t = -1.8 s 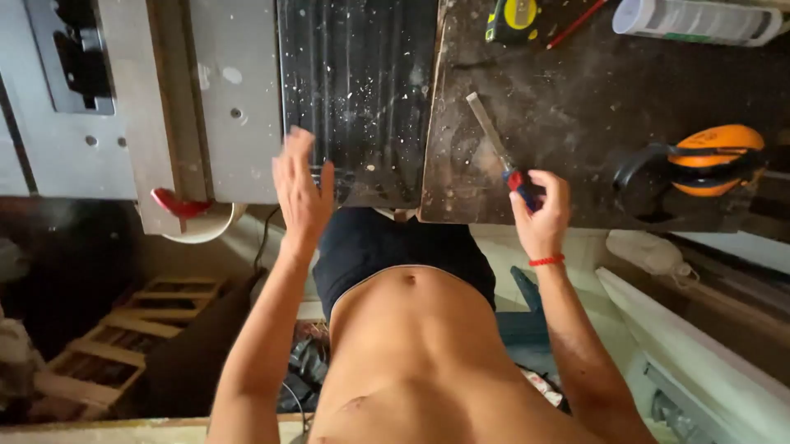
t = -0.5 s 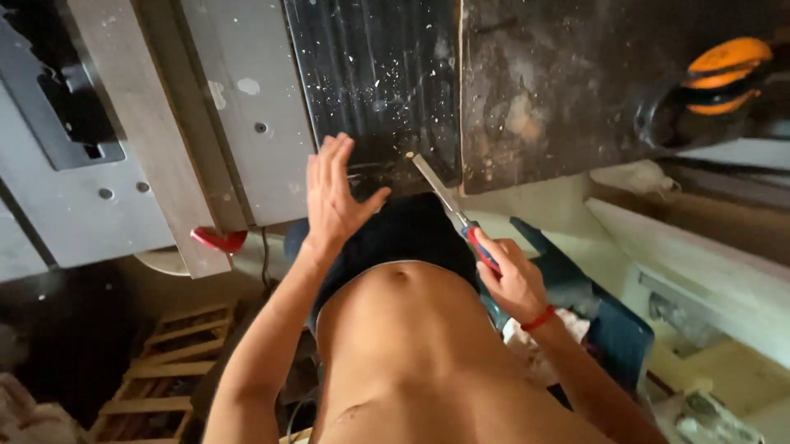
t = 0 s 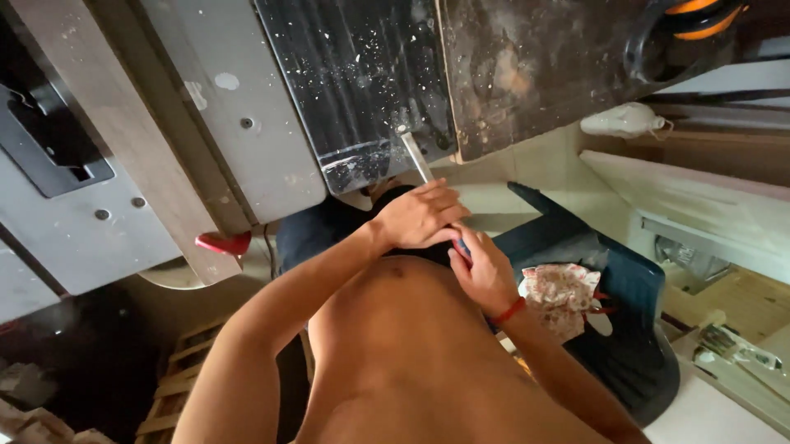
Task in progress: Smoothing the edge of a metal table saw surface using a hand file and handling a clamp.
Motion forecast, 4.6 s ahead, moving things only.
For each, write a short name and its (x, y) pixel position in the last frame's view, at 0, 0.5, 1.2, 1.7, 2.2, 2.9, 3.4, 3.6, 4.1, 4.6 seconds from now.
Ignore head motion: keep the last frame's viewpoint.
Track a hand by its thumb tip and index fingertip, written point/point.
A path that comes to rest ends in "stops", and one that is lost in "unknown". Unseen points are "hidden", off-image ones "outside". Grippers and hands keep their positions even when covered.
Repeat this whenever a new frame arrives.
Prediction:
chisel with red and blue handle: (437, 199) (442, 194) (444, 198) (447, 192) (464, 186) (466, 188) (467, 190) (464, 180) (463, 188) (464, 191)
left hand: (462, 241)/(463, 213) (467, 246)/(464, 212) (469, 256)/(467, 215) (475, 248)/(470, 210) (492, 239)/(489, 201) (495, 241)/(493, 204) (495, 240)/(492, 206) (495, 231)/(490, 196) (493, 240)/(489, 204) (491, 242)/(488, 207)
right hand: (449, 252)/(453, 224) (455, 246)/(455, 220) (454, 245)/(454, 219) (460, 242)/(459, 216) (471, 237)/(476, 208) (468, 237)/(474, 209) (469, 238)/(475, 213) (466, 230)/(472, 206) (466, 237)/(472, 215) (468, 239)/(475, 220)

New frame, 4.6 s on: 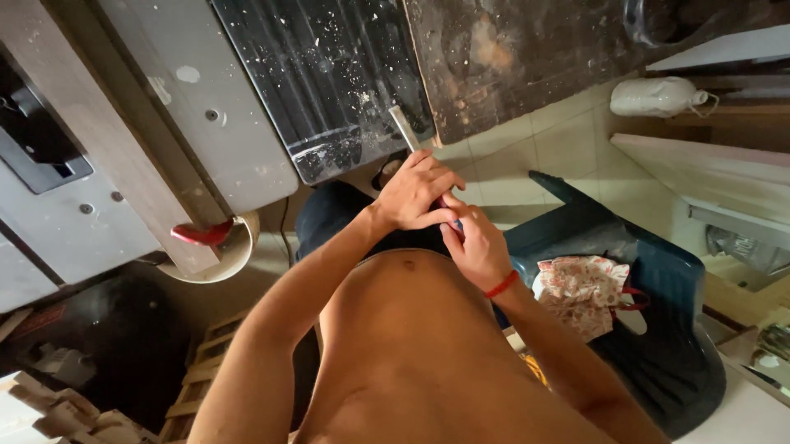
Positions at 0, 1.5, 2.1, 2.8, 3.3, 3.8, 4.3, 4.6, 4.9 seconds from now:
chisel with red and blue handle: (430, 173) (429, 171) (428, 149) (469, 138) (488, 128) (435, 77) (429, 80) (434, 82) (437, 81)
left hand: (455, 225)/(458, 190) (452, 225)/(458, 188) (460, 192)/(461, 165) (380, 40)/outside (411, 113)/(403, 54) (416, 85)/(406, 33) (452, 126)/(448, 77) (459, 127)/(453, 81) (460, 125)/(455, 80)
right hand: (437, 224)/(444, 204) (437, 224)/(444, 197) (437, 204)/(447, 193) (483, 195)/(483, 159) (501, 182)/(501, 146) (447, 131)/(448, 90) (439, 136)/(438, 95) (446, 137)/(443, 96) (450, 136)/(446, 92)

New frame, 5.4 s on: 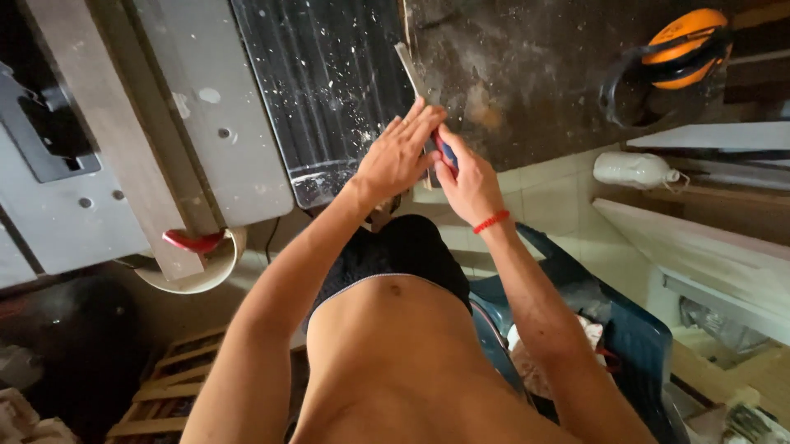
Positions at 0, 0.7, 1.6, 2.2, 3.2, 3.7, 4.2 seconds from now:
chisel with red and blue handle: (427, 112) (439, 127) (458, 133) (455, 139) (448, 114) (456, 135) (455, 128)
left hand: (446, 155)/(445, 114) (454, 168)/(454, 127) (474, 175)/(474, 135) (473, 183)/(472, 146) (467, 159)/(467, 116) (471, 176)/(472, 135) (469, 171)/(473, 132)
right hand: (437, 163)/(438, 129) (447, 177)/(447, 141) (465, 183)/(465, 146) (462, 187)/(462, 155) (450, 158)/(453, 127) (460, 181)/(460, 151) (460, 176)/(461, 143)

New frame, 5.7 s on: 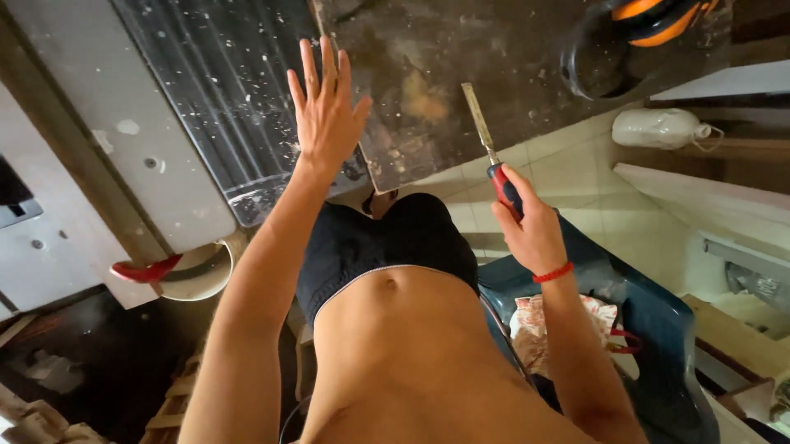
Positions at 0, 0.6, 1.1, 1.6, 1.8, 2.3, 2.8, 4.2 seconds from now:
chisel with red and blue handle: (491, 153) (491, 149) (470, 164) (455, 153) (436, 160) (300, 232) (298, 245) (312, 241)
left hand: (369, 97)/(343, 51) (445, 212)/(448, 176) (368, 230)/(371, 207) (371, 233)/(373, 214) (348, 240)/(349, 220) (299, 266)/(284, 239) (314, 269)/(308, 257) (339, 257)/(330, 247)
right hand: (498, 204)/(502, 171) (500, 194)/(503, 157) (485, 213)/(480, 181) (469, 204)/(469, 171) (451, 207)/(450, 168) (334, 271)/(312, 232) (332, 290)/(330, 271) (339, 276)/(337, 264)

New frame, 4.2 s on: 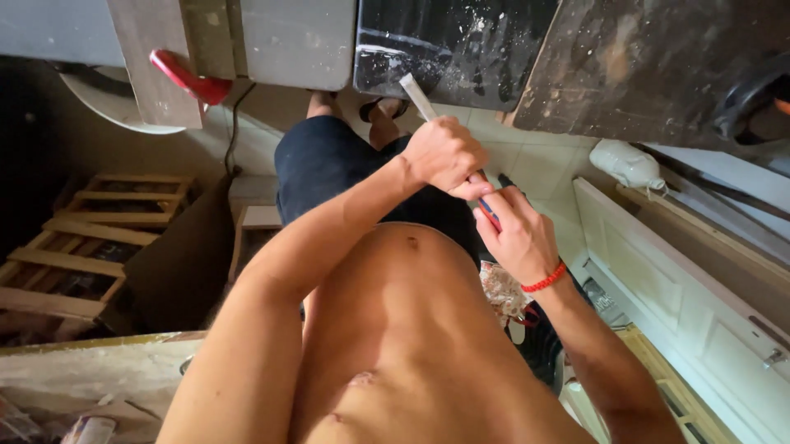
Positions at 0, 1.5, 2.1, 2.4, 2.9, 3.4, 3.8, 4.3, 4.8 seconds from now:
chisel with red and blue handle: (456, 155) (464, 154) (458, 128) (463, 116) (478, 108) (499, 100) (481, 99) (478, 103) (470, 106)
left hand: (492, 191)/(464, 170) (499, 188)/(472, 166) (501, 159)/(470, 142) (504, 141)/(475, 128) (528, 119)/(490, 115) (552, 105)/(509, 108) (529, 101)/(492, 104) (526, 105)/(488, 106) (526, 113)/(488, 112)
right hand: (476, 209)/(477, 195) (488, 209)/(485, 194) (491, 188)/(490, 174) (501, 168)/(501, 156) (529, 157)/(525, 137) (556, 140)/(545, 120) (538, 138)/(526, 117) (536, 143)/(527, 120) (526, 153)/(516, 130)

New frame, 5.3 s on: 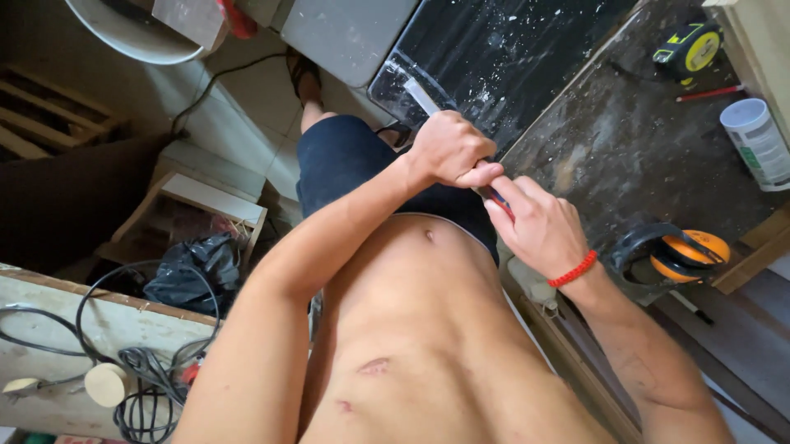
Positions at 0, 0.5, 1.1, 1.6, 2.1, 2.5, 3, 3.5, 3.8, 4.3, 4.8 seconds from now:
chisel with red and blue handle: (463, 150) (454, 146) (438, 161) (417, 153) (405, 155) (404, 139) (358, 122) (323, 87) (316, 65) (306, 47) (405, 1)
left hand: (501, 171)/(472, 161) (494, 174)/(464, 163) (470, 194)/(444, 178) (444, 194)/(418, 175) (425, 197)/(404, 177) (425, 187)/(403, 164) (385, 158)/(361, 139) (356, 130)/(332, 111) (350, 104)/(326, 86) (343, 81)/(315, 66) (438, 44)/(404, 41)
right hand: (489, 204)/(491, 186) (480, 205)/(482, 187) (451, 223)/(455, 202) (414, 214)/(423, 198) (394, 215)/(408, 197) (391, 203)/(405, 190) (364, 193)/(372, 175) (340, 160)/(345, 139) (331, 138)/(334, 114) (320, 120)/(323, 94) (395, 84)/(411, 61)

